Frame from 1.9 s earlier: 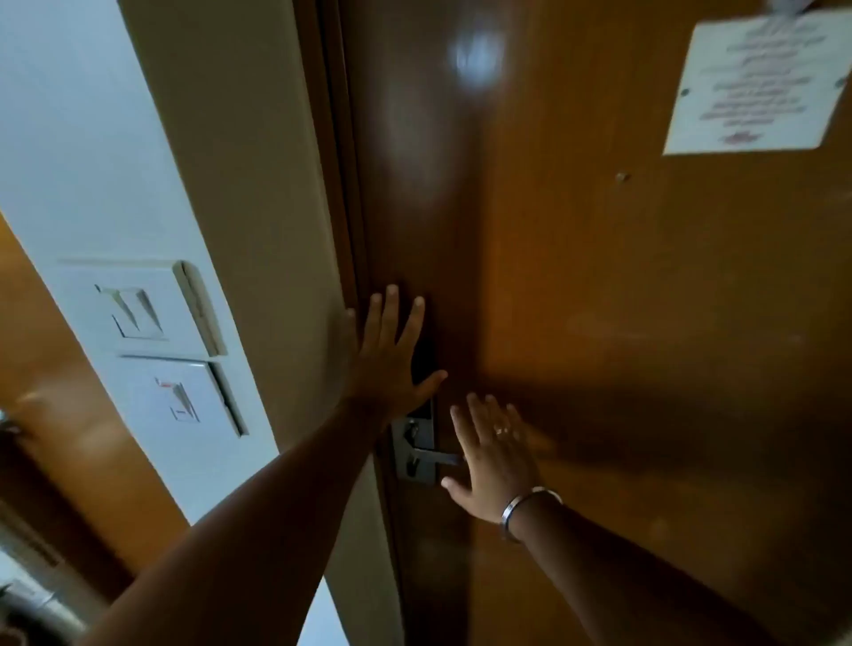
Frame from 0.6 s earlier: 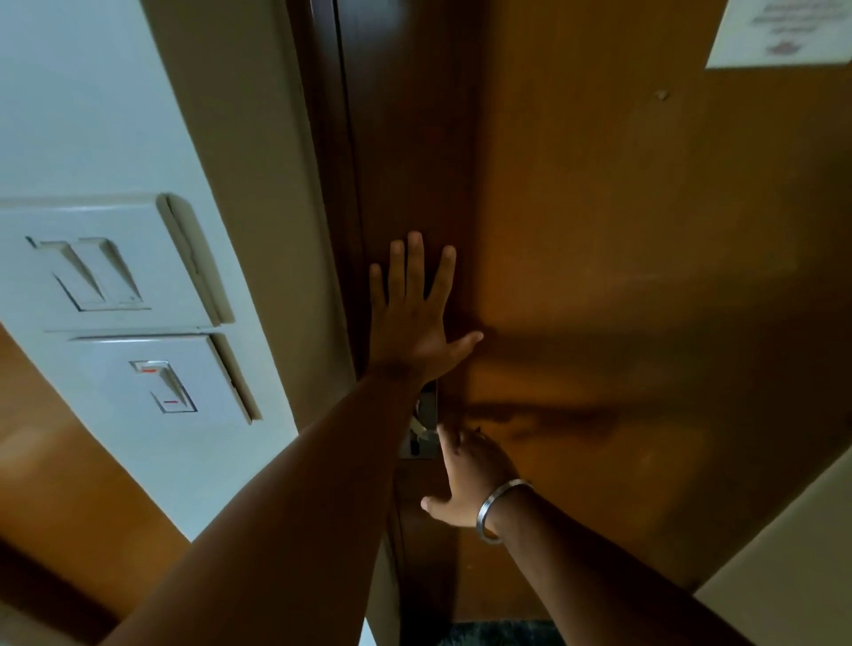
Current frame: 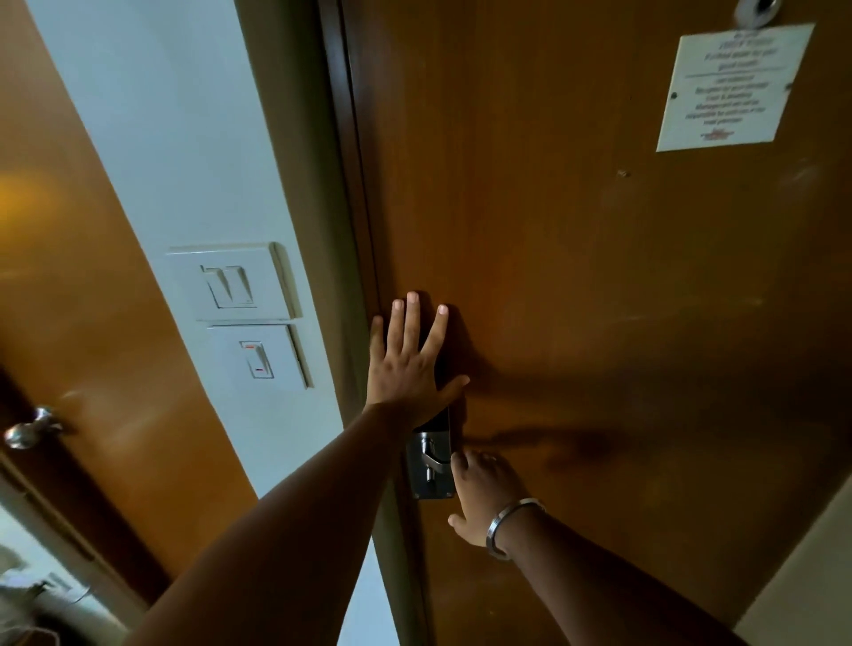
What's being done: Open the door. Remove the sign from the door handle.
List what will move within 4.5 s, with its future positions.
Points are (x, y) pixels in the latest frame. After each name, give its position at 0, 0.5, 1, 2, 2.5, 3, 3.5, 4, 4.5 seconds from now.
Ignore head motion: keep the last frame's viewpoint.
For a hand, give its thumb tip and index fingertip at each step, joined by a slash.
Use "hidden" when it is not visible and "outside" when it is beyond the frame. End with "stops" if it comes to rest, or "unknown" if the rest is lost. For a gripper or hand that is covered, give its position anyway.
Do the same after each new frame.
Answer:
brown wooden door: (592, 306) (619, 361) (660, 388) outside outside outside outside outside outside
left hand: (465, 376)/(435, 305) (467, 437)/(444, 353) (406, 617)/(427, 525) outside outside outside outside outside outside
right hand: (451, 511)/(453, 448) (459, 594)/(474, 519) outside outside unknown

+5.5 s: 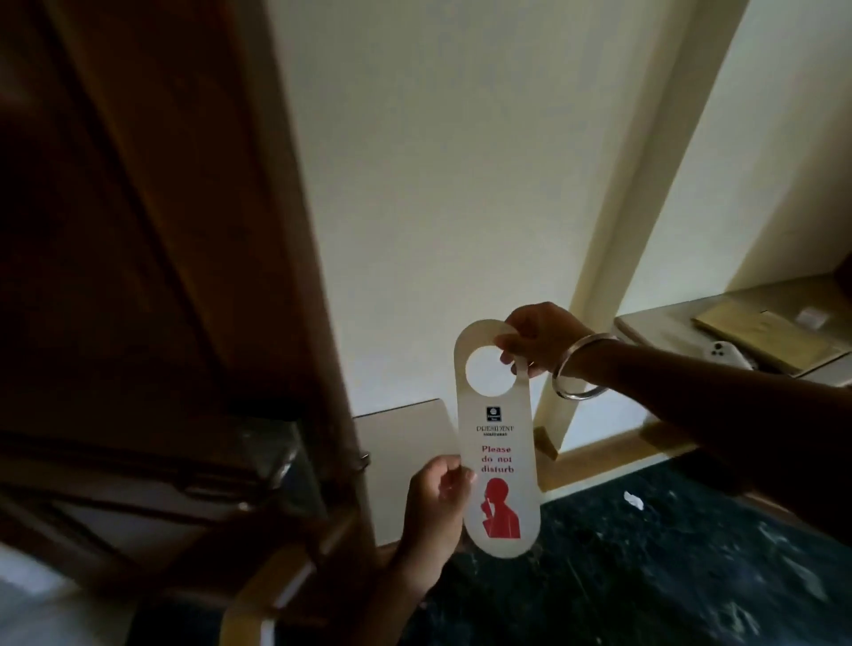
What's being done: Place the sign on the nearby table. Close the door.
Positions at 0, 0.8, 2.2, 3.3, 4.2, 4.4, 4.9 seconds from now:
brown wooden door: (146, 320) (146, 320) (146, 320) outside outside hidden hidden
white do-not-disturb hanger sign: (497, 440) (460, 403) (452, 397) hidden hidden hidden hidden
left hand: (475, 470)/(474, 467) (450, 425)/(451, 422) (342, 385)/(316, 348) (202, 418)/(115, 356) unknown
right hand: (498, 341)/(502, 345) (465, 400)/(464, 396) (381, 383)/(365, 359) (192, 460)/(164, 444) unknown

